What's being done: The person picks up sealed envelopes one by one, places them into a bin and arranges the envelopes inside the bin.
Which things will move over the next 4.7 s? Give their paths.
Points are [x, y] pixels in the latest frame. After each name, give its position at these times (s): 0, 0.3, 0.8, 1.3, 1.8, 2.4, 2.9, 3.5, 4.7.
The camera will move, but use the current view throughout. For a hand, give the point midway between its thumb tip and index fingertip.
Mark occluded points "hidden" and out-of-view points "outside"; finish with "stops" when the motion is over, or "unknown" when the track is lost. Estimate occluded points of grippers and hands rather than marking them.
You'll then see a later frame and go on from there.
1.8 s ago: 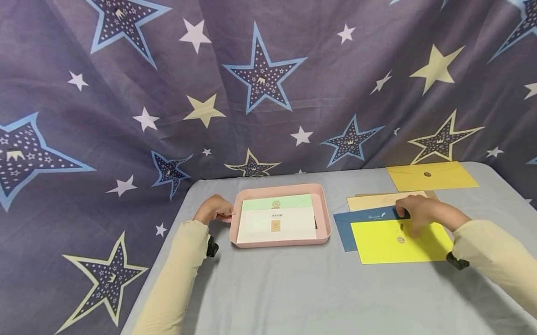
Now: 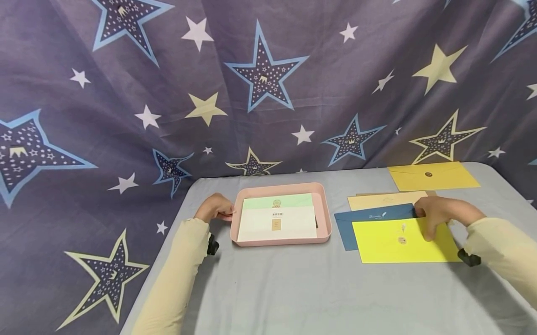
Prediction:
bright yellow envelope: [404, 241] [405, 240] [403, 236] [401, 235] [402, 235] [396, 231] [388, 224] [386, 219] [366, 198]
right hand: [414, 228] [417, 226] [419, 222] [417, 218] [428, 214] [415, 212] [410, 206] [410, 202] [398, 187]

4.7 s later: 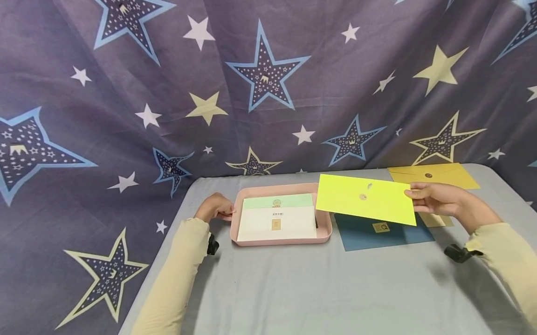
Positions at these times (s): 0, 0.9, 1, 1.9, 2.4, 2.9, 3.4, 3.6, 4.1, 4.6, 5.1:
bright yellow envelope: [366, 198] [343, 198] [341, 198] [330, 205] [328, 207] [320, 205] [313, 203] [310, 203] [304, 204] [295, 205] [289, 205]
right hand: [398, 188] [371, 186] [369, 186] [351, 189] [351, 190] [344, 188] [336, 185] [334, 185] [329, 186] [319, 187] [313, 187]

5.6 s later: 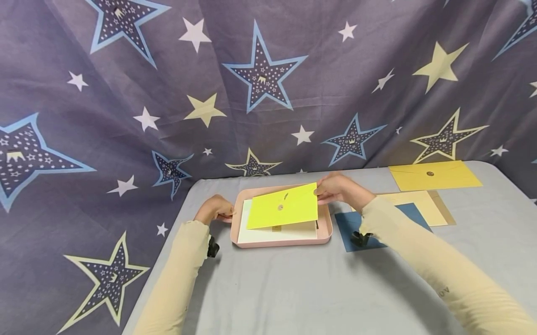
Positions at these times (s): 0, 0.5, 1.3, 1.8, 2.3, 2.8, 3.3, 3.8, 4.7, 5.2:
right hand: [307, 190] [305, 191] [302, 196] [302, 192] [304, 196] [305, 200] [305, 202] [305, 201] [343, 191] [376, 195]

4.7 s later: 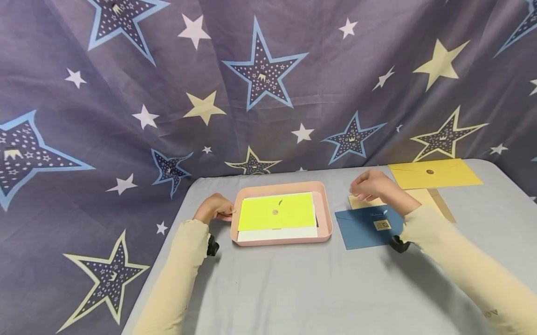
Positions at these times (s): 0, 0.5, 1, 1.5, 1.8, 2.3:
right hand: [343, 189] [376, 193] [392, 201] [394, 214] stops

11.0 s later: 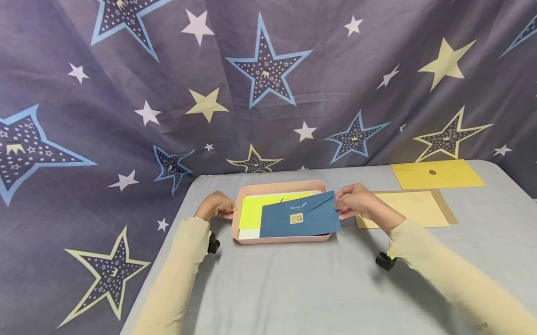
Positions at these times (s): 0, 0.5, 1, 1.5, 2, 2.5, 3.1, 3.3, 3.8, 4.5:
dark blue envelope: [299, 217] [294, 216] [291, 212] [285, 213] [278, 214] [276, 213] [277, 214] stops
right hand: [326, 204] [321, 202] [317, 198] [311, 199] [304, 200] [303, 200] [305, 201] stops

